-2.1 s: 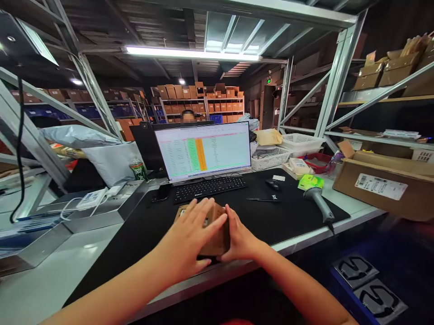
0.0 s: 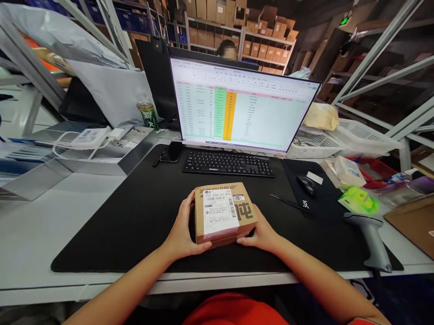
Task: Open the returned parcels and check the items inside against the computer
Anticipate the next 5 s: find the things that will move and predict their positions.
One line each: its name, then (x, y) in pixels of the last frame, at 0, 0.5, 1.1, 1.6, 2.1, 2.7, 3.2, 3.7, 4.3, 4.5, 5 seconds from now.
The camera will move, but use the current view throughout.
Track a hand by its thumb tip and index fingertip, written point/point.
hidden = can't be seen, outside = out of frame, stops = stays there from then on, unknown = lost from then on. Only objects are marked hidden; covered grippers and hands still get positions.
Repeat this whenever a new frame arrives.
small cardboard parcel with white shipping label: (224, 214) (212, 208) (214, 221) (213, 211) (209, 200) stops
left hand: (210, 240)/(193, 192) (202, 227)/(180, 188) (205, 249)/(176, 202) (201, 233)/(176, 193) (198, 221)/(175, 185) stops
right hand: (236, 241)/(239, 205) (242, 224)/(240, 209) (250, 220)/(245, 211) (299, 184)/(299, 177) (299, 185)/(302, 176) (300, 185)/(301, 178) (300, 186)/(301, 178) (299, 187)/(298, 180) stops

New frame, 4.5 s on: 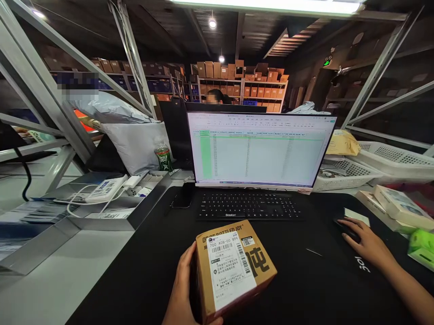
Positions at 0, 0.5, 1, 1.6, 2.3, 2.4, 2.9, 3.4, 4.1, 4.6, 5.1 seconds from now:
small cardboard parcel with white shipping label: (234, 268) (235, 268) (233, 267) (234, 267) (235, 267) (235, 266) (235, 267) (235, 266) (235, 275) (243, 301) (243, 305)
left hand: (219, 311)/(192, 246) (219, 312)/(192, 247) (217, 310)/(191, 247) (218, 306)/(192, 246) (218, 304)/(192, 245) (219, 306)/(192, 246) (216, 304)/(192, 246) (218, 304)/(192, 246) (219, 314)/(194, 248) outside/(203, 265) outside/(207, 266)

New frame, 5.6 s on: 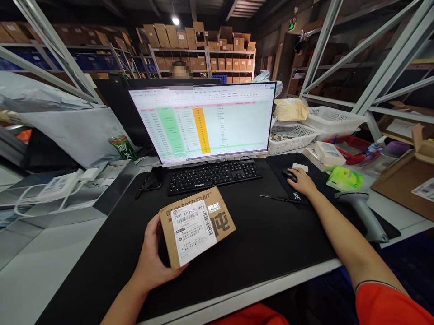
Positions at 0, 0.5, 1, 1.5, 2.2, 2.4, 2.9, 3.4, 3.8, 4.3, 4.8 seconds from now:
small cardboard parcel with white shipping label: (197, 227) (197, 228) (200, 229) (201, 228) (201, 227) (200, 229) (204, 219) (224, 232) (226, 234) (220, 234) (220, 238)
left hand: (186, 254)/(160, 214) (187, 256)/(160, 214) (186, 257)/(159, 216) (187, 256)/(160, 216) (188, 258)/(159, 215) (189, 259)/(159, 215) (199, 251)/(173, 207) (225, 258)/(211, 206) (224, 259)/(209, 211) (217, 257)/(199, 212) (216, 260)/(203, 220)

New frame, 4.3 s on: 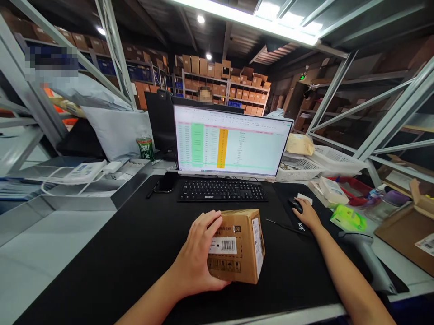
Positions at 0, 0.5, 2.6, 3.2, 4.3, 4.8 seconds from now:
small cardboard parcel with white shipping label: (235, 246) (234, 250) hidden (234, 237) hidden hidden
left hand: (226, 271)/(221, 219) (225, 274)/(224, 228) unknown

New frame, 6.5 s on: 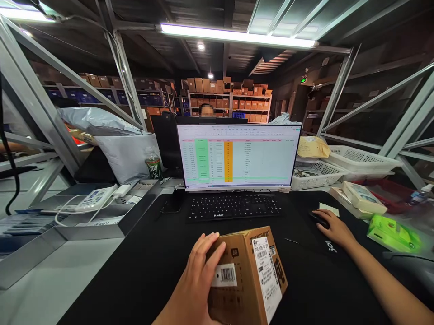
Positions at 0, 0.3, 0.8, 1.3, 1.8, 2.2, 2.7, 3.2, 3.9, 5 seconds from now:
small cardboard parcel with white shipping label: (246, 274) (246, 272) (245, 267) (243, 269) (237, 269) (234, 265) (234, 266) (245, 266) (247, 285) (248, 270)
left hand: (236, 319)/(223, 245) (229, 303)/(217, 240) (226, 297)/(217, 238) (222, 293)/(217, 235) (215, 294)/(212, 233) (215, 289)/(209, 229) (215, 289)/(211, 229) (221, 299)/(214, 232) (232, 324)/(232, 255) (231, 307)/(228, 251)

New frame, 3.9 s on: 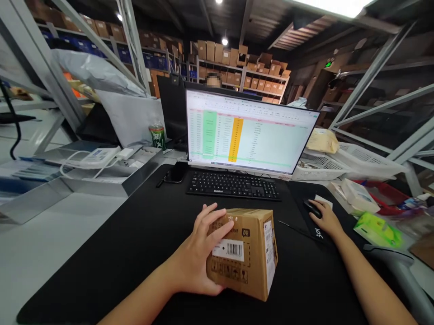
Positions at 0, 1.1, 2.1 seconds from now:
small cardboard parcel with white shipping label: (241, 251) (243, 240) (231, 234)
left hand: (223, 278)/(232, 225) (223, 266)/(228, 221) (197, 251)/(208, 198)
right hand: (311, 213)/(309, 202) (310, 212)/(308, 201) (413, 261)/outside

